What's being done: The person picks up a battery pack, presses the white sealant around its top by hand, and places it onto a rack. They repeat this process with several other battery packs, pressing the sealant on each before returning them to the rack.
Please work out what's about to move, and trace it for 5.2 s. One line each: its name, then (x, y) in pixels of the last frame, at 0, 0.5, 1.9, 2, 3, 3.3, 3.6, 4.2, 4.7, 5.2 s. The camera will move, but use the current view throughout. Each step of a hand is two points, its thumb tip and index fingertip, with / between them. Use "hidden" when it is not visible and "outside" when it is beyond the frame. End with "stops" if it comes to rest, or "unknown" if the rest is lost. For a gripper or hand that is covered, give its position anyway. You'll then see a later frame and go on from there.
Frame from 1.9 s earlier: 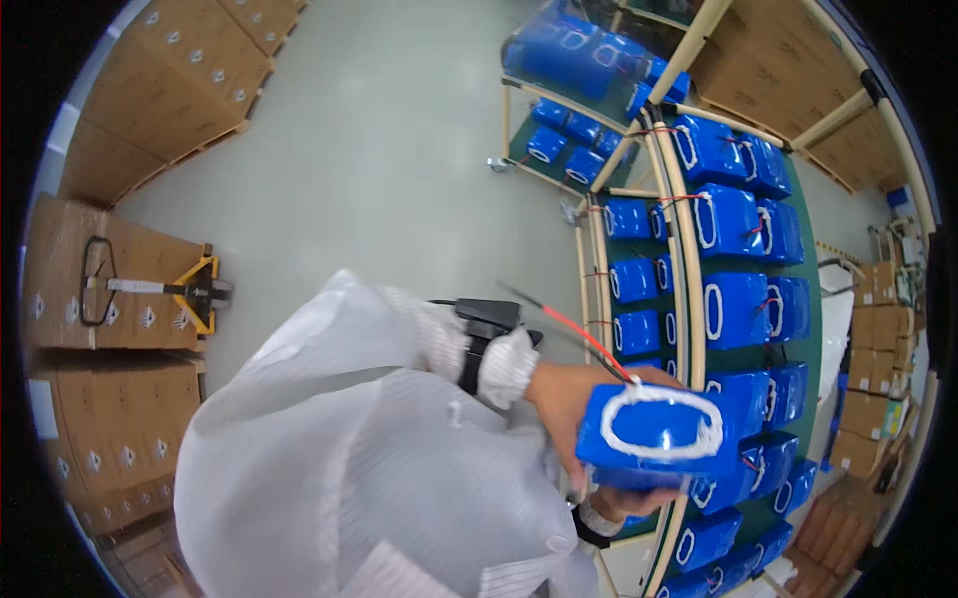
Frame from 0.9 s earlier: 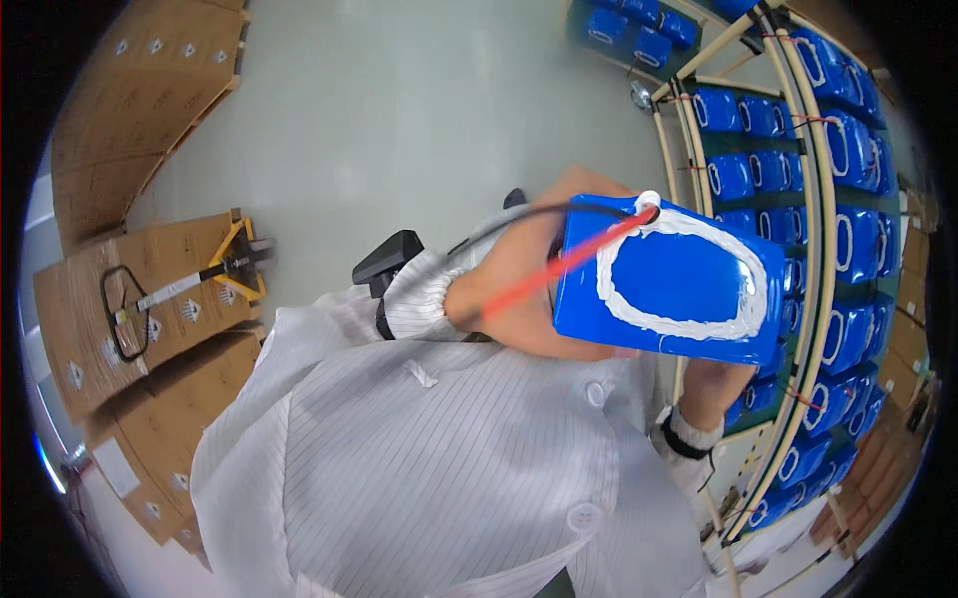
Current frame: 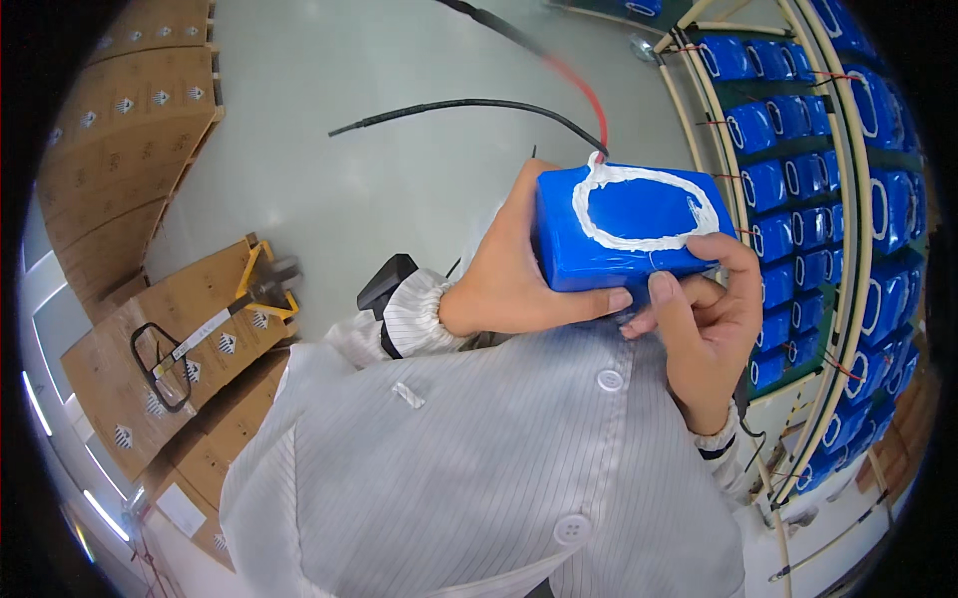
blue battery pack with red and black wires: (635, 229) (652, 237) (645, 249) (645, 249) (655, 277) (653, 279) (654, 280) (654, 286) (662, 285) (662, 283)
left hand: (620, 306)/(585, 189) (641, 308)/(600, 196) (630, 324)/(588, 212) (631, 324)/(588, 212) (632, 347)/(605, 231) (627, 347)/(593, 238) (635, 351)/(615, 232) (634, 352)/(617, 225) (645, 347)/(626, 224) (647, 342)/(626, 217)
right hand: (658, 283)/(690, 238) (682, 282)/(702, 238) (681, 292)/(695, 264) (679, 291)/(694, 264) (702, 320)/(716, 309) (691, 324)/(717, 314) (694, 321)/(722, 311) (697, 320)/(725, 312) stops

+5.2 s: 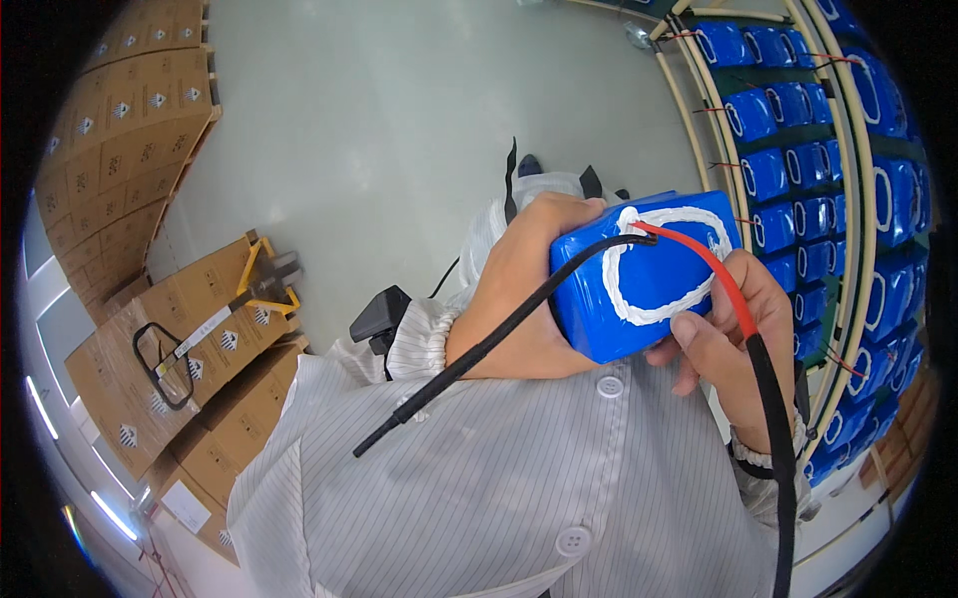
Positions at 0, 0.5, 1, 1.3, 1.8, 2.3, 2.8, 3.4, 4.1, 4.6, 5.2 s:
blue battery pack with red and black wires: (642, 275) (637, 264) (618, 216) (606, 212) (599, 212) (606, 215) (604, 214) (607, 216) (610, 205) (592, 195) (636, 225)
left hand: (629, 338)/(600, 206) (622, 332)/(593, 197) (612, 281)/(560, 172) (606, 259)/(548, 167) (605, 245)/(553, 150) (606, 245)/(555, 152) (606, 246)/(553, 153) (609, 247)/(558, 153) (615, 229)/(565, 139) (589, 207)/(552, 134) (598, 301)/(588, 170)
right hand: (682, 310)/(717, 310) (701, 300)/(715, 299) (617, 315)/(604, 245) (662, 281)/(695, 192) (675, 216)/(708, 159) (626, 199)/(665, 142) (622, 200)/(663, 144) (630, 203)/(674, 151) (710, 195)/(745, 153) (724, 165)/(718, 136) (638, 293)/(687, 156)

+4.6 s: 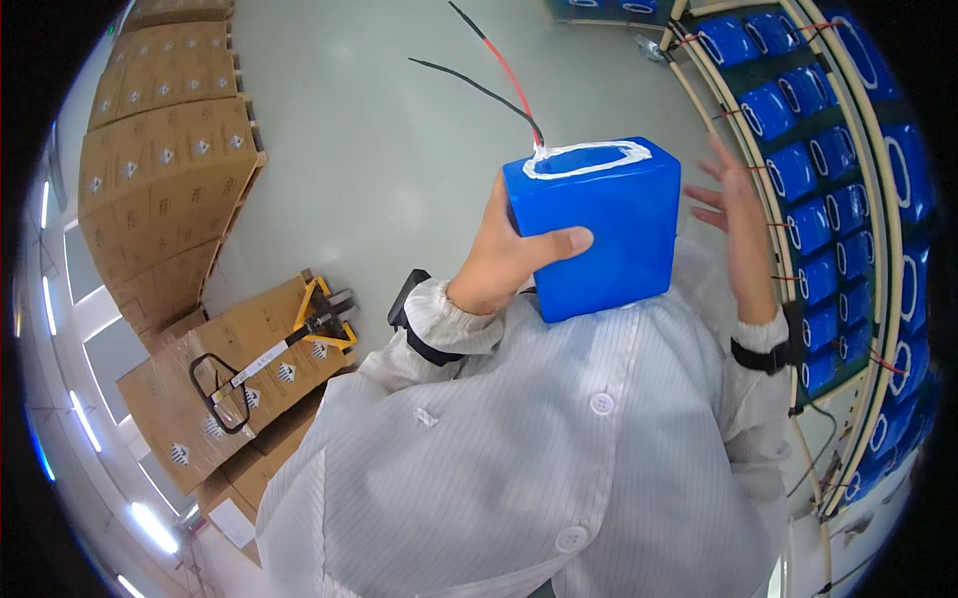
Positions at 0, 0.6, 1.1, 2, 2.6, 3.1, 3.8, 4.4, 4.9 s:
blue battery pack with red and black wires: (596, 224) (632, 249) (632, 314) (689, 255) (660, 338) (645, 348) (627, 358) (624, 346) (611, 350)
left hand: (589, 237)/(557, 169) (604, 325)/(580, 203) (596, 360)/(594, 239) (624, 378)/(601, 215) (643, 312)/(717, 230) (633, 319)/(722, 264) (621, 339)/(698, 291) (616, 321)/(692, 268) (620, 331)/(695, 272)
right hand: (729, 174)/(723, 144) (640, 314)/(679, 173) (636, 378)/(696, 241) (699, 239)/(686, 184) (704, 348)/(653, 213) (687, 328)/(641, 228) (677, 355)/(622, 230) (685, 374)/(614, 218) unknown

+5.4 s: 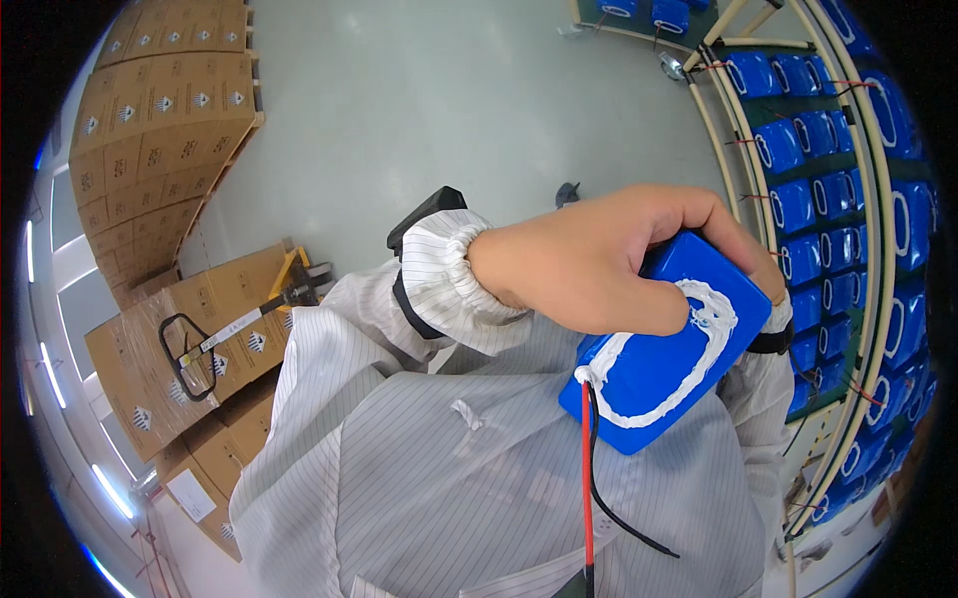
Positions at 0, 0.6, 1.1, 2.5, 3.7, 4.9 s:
blue battery pack with red and black wires: (666, 342) (663, 339) (664, 342) (673, 329) (666, 329) (720, 281)
left hand: (682, 316)/(748, 273) (678, 310)/(743, 264) (685, 320)/(742, 267) (665, 297)/(677, 267) (565, 120)/(589, 84) (664, 415)/(690, 216)

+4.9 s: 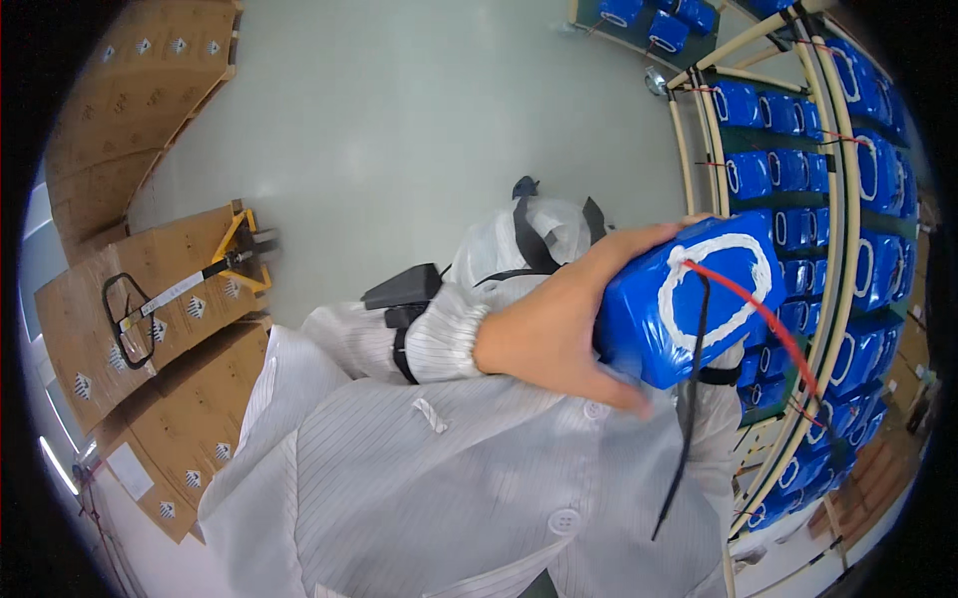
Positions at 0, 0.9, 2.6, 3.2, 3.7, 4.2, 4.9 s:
blue battery pack with red and black wires: (690, 299) (657, 355) (653, 343) (656, 332) (657, 353) (654, 360) (663, 356)
left hand: (628, 421)/(679, 236) (582, 413)/(671, 291) (580, 410)/(663, 281) (599, 397)/(670, 273) (579, 405)/(670, 287) (585, 406)/(676, 296) (604, 413)/(682, 298)
right hand: (728, 266)/(697, 231) (613, 444)/(690, 435) (610, 415)/(694, 390) (782, 349)/(808, 363) (668, 450)/(734, 305) (638, 420)/(742, 315) (650, 416)/(744, 312)

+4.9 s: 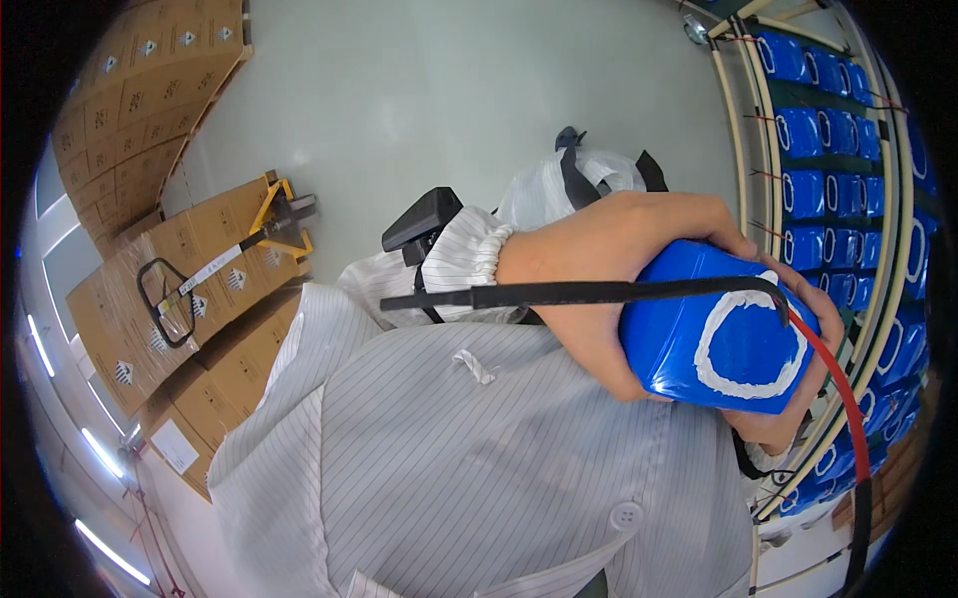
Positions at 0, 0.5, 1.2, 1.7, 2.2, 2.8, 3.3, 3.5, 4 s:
blue battery pack with red and black wires: (718, 327) (702, 333) (705, 330) (702, 325) (691, 323) (707, 316) (699, 317) (694, 321) (685, 331)
left hand: (650, 390)/(743, 263) (625, 434)/(747, 297) (638, 371)/(758, 270) (655, 327)/(730, 252) (627, 327)/(730, 238) (641, 318)/(727, 227) (638, 318)/(733, 234) (620, 324)/(731, 238) (614, 344)/(715, 255)
right hand: (699, 393)/(806, 284) (735, 329)/(753, 218) (744, 312)/(717, 231) (737, 309)/(735, 251) (686, 351)/(749, 260) unknown

